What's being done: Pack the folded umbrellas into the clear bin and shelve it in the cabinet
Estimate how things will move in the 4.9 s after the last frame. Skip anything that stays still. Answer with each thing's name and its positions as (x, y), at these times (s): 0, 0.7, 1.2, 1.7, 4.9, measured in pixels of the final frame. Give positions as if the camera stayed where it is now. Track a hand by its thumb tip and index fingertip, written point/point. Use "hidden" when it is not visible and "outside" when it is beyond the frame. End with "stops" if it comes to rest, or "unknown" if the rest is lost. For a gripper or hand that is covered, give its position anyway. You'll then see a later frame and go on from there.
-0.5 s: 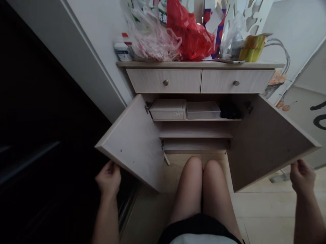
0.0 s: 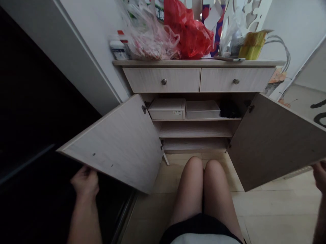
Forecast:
clear plastic bin: (202, 110) (202, 110) (203, 109) (205, 110) (205, 151)
navy folded umbrella: (225, 109) (225, 109) hidden hidden (214, 112)
left hand: (99, 158)/(97, 165) (180, 117)/(180, 115) (187, 112)/(190, 113) (189, 113)/(191, 114) (183, 147)/(185, 144)
right hand: (313, 157)/(302, 156) (233, 115)/(230, 114) (218, 112)/(217, 111) (222, 112)/(222, 114) (221, 117)/(225, 117)

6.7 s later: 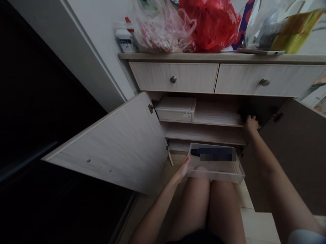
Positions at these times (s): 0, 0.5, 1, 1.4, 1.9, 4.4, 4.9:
dark patterned folded umbrella: (246, 114) (240, 115) (234, 116) (218, 153) (215, 160) stops
black folded umbrella: (257, 117) (257, 117) (257, 117) (257, 117) (257, 117) (217, 167) (215, 167)
right hand: (242, 122)/(248, 118) (239, 123)/(247, 118) (242, 122)/(246, 123) (241, 156)/(241, 154) (233, 162)/(229, 159) (234, 167)/(229, 164) unknown

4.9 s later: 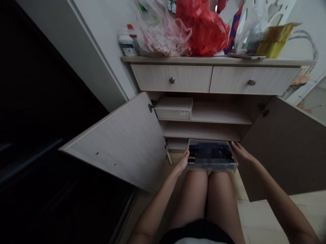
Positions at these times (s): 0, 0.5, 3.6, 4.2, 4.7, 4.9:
clear plastic bin: (212, 157) (211, 157) (231, 137) (229, 137) (231, 135) hidden
white box casing: (174, 108) (174, 108) (186, 126) (198, 130) (206, 131) (209, 129)
left hand: (189, 150)/(190, 145) (186, 139)/(181, 138) (164, 126)/(166, 128) (176, 130)/(177, 131) (184, 131)/(186, 133) (186, 130)/(188, 132)

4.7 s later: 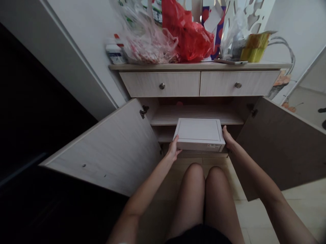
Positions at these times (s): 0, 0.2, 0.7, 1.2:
white box casing: (199, 134) (202, 132) (201, 119) (201, 117)
left hand: (177, 135)/(179, 137) (180, 135)/(181, 136) (189, 126)/(185, 127) (190, 124)/(185, 124)
right hand: (224, 126)/(213, 131) (226, 124)/(212, 128) (222, 108)/(213, 111) (225, 107)/(216, 109)

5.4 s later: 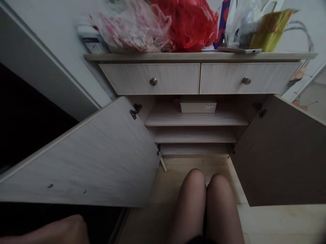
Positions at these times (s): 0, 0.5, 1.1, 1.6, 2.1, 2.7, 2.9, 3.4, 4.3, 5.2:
left cabinet door: (96, 157) (102, 158) (155, 139) (164, 132) (166, 130) stops
right cabinet door: (288, 152) (272, 148) (254, 143) (237, 134) (231, 130) (231, 126) stops

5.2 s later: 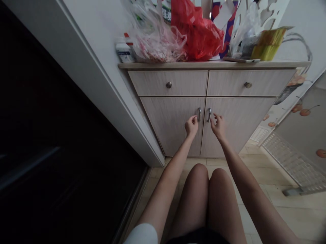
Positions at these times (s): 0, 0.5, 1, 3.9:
left cabinet door: (176, 126) (176, 128) (170, 134) (116, 147)
right cabinet door: (235, 126) (234, 129) (245, 135) (283, 149)
white box casing: (205, 107) (205, 107) (205, 107) (190, 111)
left hand: (197, 118)/(198, 116) (198, 125)/(199, 125) (180, 147)/(180, 145) (183, 114)/(183, 110)
right hand: (209, 119)/(211, 116) (212, 122)/(212, 123) (240, 149)/(239, 147) (209, 109)/(205, 112)

